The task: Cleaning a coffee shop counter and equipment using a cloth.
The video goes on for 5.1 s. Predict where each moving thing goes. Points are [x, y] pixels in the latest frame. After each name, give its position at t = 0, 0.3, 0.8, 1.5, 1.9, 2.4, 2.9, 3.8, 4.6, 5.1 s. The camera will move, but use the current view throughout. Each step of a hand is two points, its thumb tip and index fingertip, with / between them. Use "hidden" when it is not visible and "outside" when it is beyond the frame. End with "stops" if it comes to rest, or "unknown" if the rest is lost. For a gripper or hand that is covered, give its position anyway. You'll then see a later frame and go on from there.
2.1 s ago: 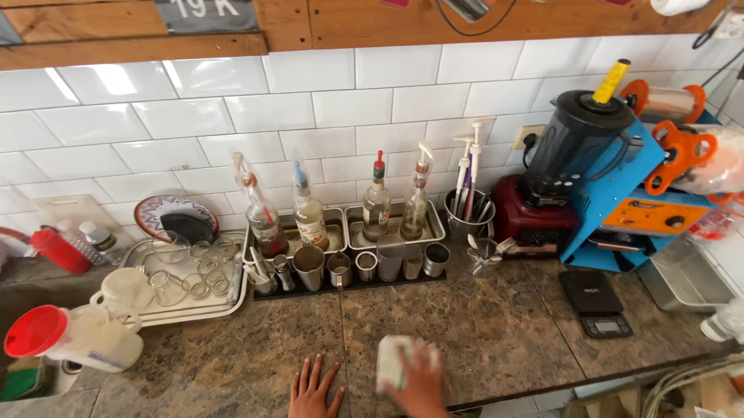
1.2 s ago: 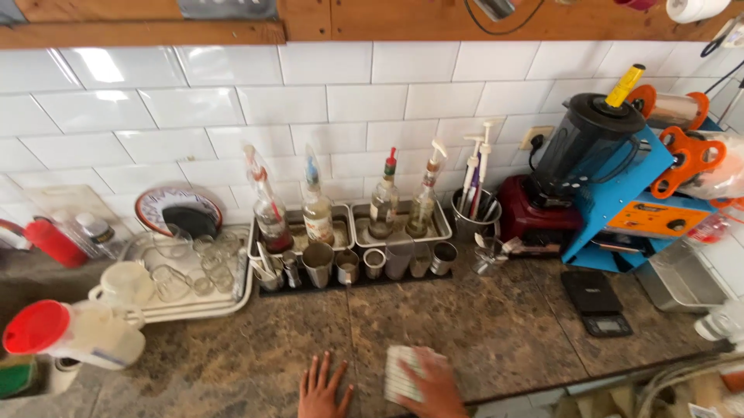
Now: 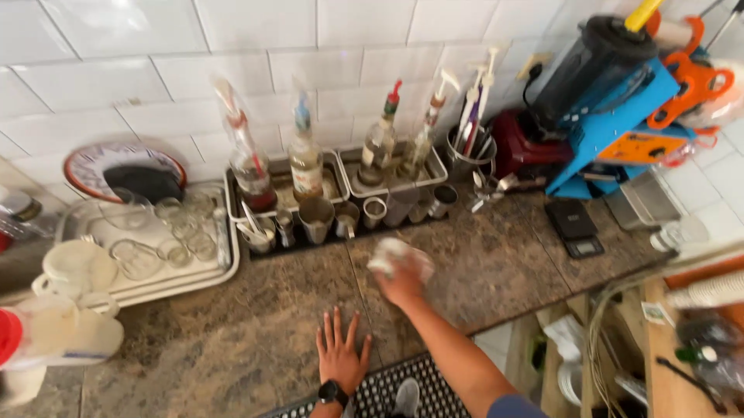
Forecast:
white cloth with green stripes: [396, 259] [392, 260] [427, 281] [511, 259] [481, 267] [455, 252] [526, 230] [525, 230] [513, 248] [524, 261]
left hand: [370, 338]/[356, 312] [367, 335]/[350, 311] [375, 335]/[358, 311] [363, 336]/[350, 314] [392, 295]/[374, 277] [389, 302]/[371, 278] [393, 296]/[375, 275] [392, 294]/[375, 274] [388, 294]/[376, 274] [387, 295]/[368, 280]
right hand: [376, 273]/[388, 255] [371, 274]/[379, 244] [410, 294]/[418, 267] [489, 268]/[510, 262] [472, 278]/[481, 248] [446, 269]/[444, 241] [513, 238]/[523, 220] [507, 237]/[519, 219] [493, 261]/[510, 239] [511, 265]/[528, 248]

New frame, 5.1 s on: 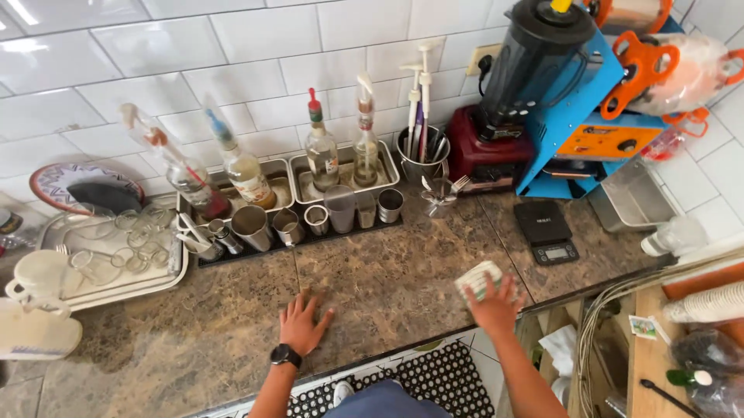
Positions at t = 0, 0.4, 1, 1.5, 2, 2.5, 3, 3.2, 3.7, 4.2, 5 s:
white cloth with green stripes: [484, 283] [372, 315] [322, 344] [325, 290] [295, 357] [353, 320] [404, 302] [437, 300] [454, 306] [406, 317] [478, 292]
left hand: [332, 312]/[320, 295] [349, 319]/[344, 302] [314, 353]/[310, 325] [340, 296]/[321, 269] [312, 369]/[294, 337] [357, 319]/[354, 298] [322, 298]/[319, 283] [327, 287]/[329, 275] [343, 277]/[348, 272] [339, 283]/[344, 276] [336, 304]/[324, 277]
right hand: [467, 287]/[490, 269] [376, 313]/[383, 302] [418, 312]/[440, 297] [418, 312]/[439, 295] [416, 315]/[438, 295] [397, 314]/[416, 292] [397, 316]/[415, 293] [422, 301]/[449, 287] [441, 309]/[458, 290] [395, 327]/[402, 300] [461, 291]/[485, 278]

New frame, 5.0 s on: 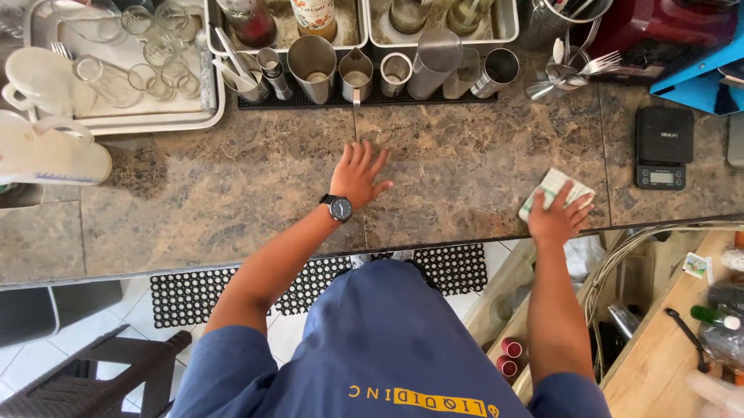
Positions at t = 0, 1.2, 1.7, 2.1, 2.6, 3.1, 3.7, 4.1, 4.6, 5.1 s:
white cloth with green stripes: [556, 197] [541, 193] [523, 203] [442, 178] [595, 195] [551, 193] [560, 198] [524, 206] [578, 205] [656, 202]
left hand: [393, 183]/[383, 148] [388, 185]/[384, 152] [390, 182]/[386, 149] [389, 179]/[385, 147] [393, 180]/[390, 149] [387, 190]/[381, 157] [456, 223]/[455, 197] [455, 218]/[455, 195] [537, 199]/[532, 170] [630, 159]/[672, 110]
right hand: [537, 193]/[570, 182] [520, 193]/[551, 176] [501, 206]/[524, 180] [420, 185]/[443, 169] [581, 187]/[617, 179] [550, 202]/[564, 178] [563, 207]/[574, 184] [516, 220]/[530, 195] [570, 217]/[589, 195] [651, 208]/[678, 191]

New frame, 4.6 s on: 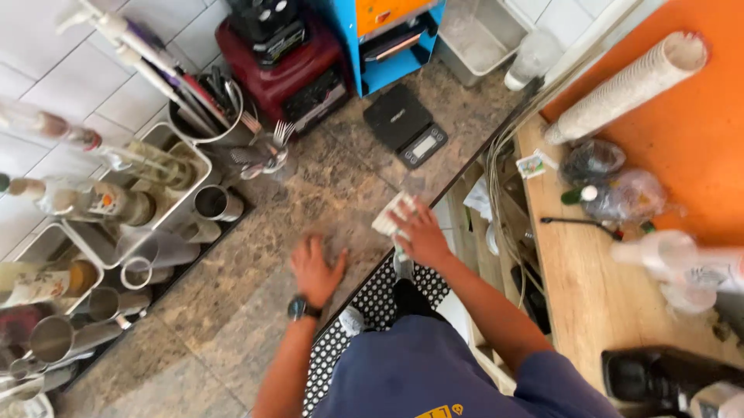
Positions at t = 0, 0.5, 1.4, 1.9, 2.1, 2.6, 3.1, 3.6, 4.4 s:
white cloth with green stripes: [396, 217] [450, 165] [368, 168] [439, 146] [405, 138] [396, 154] [420, 153] [449, 143] [449, 143]
black digital scale: [406, 125] [408, 128] [355, 209] [345, 220] [346, 218] [351, 210] stops
left hand: [345, 253]/[322, 237] [405, 150]/[392, 101] [364, 227]/[319, 199] [356, 237]/[306, 209] [355, 235]/[307, 207] [360, 226]/[313, 198] [359, 222]/[312, 196] [362, 220]/[315, 194] [356, 226]/[316, 194]
right hand: [393, 236]/[386, 212] [444, 177]/[445, 153] [363, 187]/[349, 158] [431, 156]/[440, 137] [410, 147]/[409, 146] [390, 161]/[396, 135] [408, 165]/[410, 135] [472, 118]/[487, 102] [508, 79]/[535, 66]

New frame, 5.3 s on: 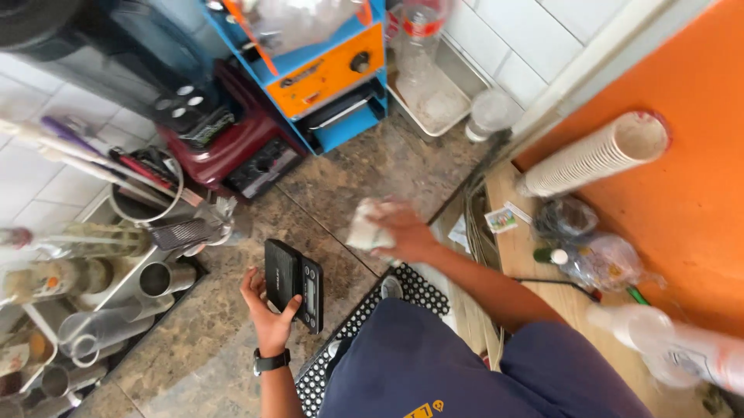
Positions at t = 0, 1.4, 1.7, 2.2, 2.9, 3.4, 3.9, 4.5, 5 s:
white cloth with green stripes: [374, 225] [354, 180] [335, 202] [323, 188] [384, 169] [417, 177] [427, 185] [363, 108] [340, 117]
black digital scale: [294, 283] [272, 300] [272, 299] [270, 297] [277, 284] [304, 237] [329, 201] [322, 200] [322, 200]
left hand: [297, 300]/[256, 270] [276, 316]/[245, 285] [277, 316]/[244, 285] [283, 312]/[244, 284] [291, 295]/[254, 273] [322, 251]/[276, 222] [344, 223]/[315, 176] [329, 228]/[307, 204] [289, 276]/[260, 263]
right hand: [373, 254]/[368, 215] [334, 195]/[335, 168] [322, 220]/[316, 193] [305, 205]/[299, 179] [359, 180]/[365, 152] [400, 183]/[397, 161] [415, 194]/[409, 175] [363, 117]/[356, 91] [339, 120]/[328, 99]

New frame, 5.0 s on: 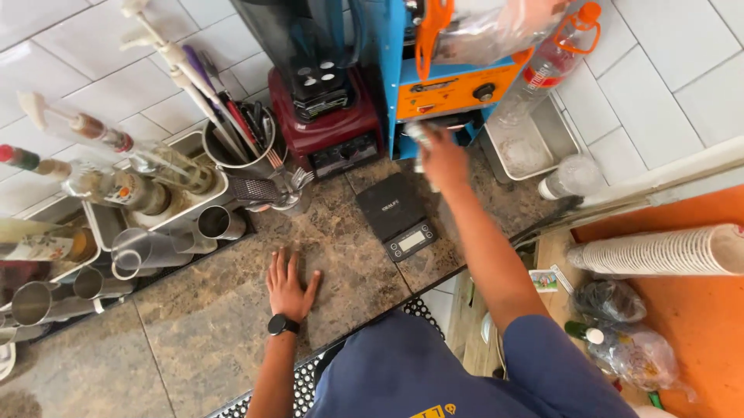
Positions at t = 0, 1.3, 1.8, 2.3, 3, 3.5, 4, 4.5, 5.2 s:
white cloth with green stripes: [421, 144] [335, 143] [322, 136] [308, 145] [341, 148] [348, 147] [334, 147] [304, 136] [330, 136]
left hand: [320, 273]/[297, 251] [326, 212]/[280, 199] [300, 279]/[278, 258] stops
right hand: [423, 147]/[420, 125] [333, 146]/[329, 125] [319, 146]/[317, 127] [308, 150]/[299, 131] [338, 148]/[340, 128] [347, 149]/[346, 126] [332, 147]/[330, 123] [302, 146]/[297, 121] [327, 146]/[331, 117]

